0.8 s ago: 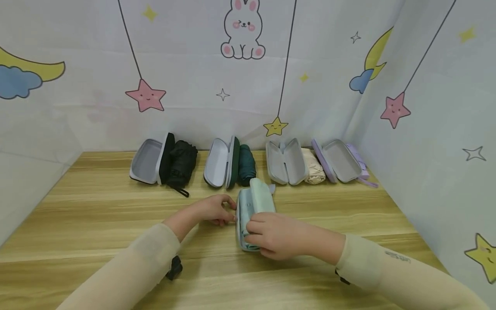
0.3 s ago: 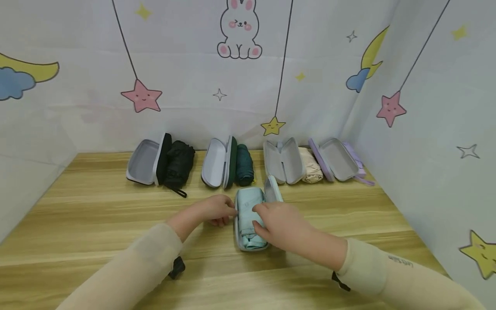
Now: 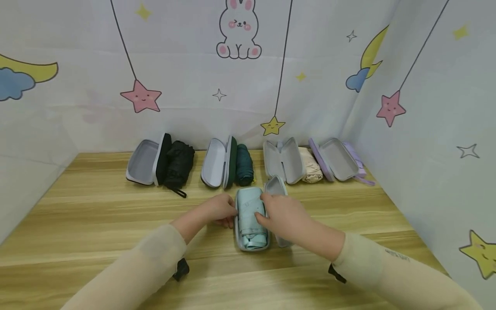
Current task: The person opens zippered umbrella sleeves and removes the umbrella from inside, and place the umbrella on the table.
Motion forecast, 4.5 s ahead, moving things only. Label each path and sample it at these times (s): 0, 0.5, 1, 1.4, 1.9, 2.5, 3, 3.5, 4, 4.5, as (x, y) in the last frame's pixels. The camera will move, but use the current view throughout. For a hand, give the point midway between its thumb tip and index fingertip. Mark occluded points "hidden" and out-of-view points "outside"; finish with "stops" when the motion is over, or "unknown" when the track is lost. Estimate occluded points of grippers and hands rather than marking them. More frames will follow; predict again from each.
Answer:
mint zippered umbrella case with gray lining: (263, 217) (268, 218) (272, 220) (273, 221) (257, 220) (244, 221) (234, 222) (233, 224) (235, 223) (237, 223)
light blue folded umbrella: (251, 218) (255, 218) (258, 218) (259, 218) (264, 214) (280, 203) (296, 194) (295, 210) (279, 218) (275, 218)
left hand: (232, 213) (236, 209) (240, 208) (241, 208) (229, 204) (213, 205) (203, 207) (201, 209) (202, 210) (204, 211)
right hand: (254, 206) (249, 206) (251, 204) (254, 203) (261, 201) (278, 190) (296, 181) (291, 197) (274, 205) (269, 205)

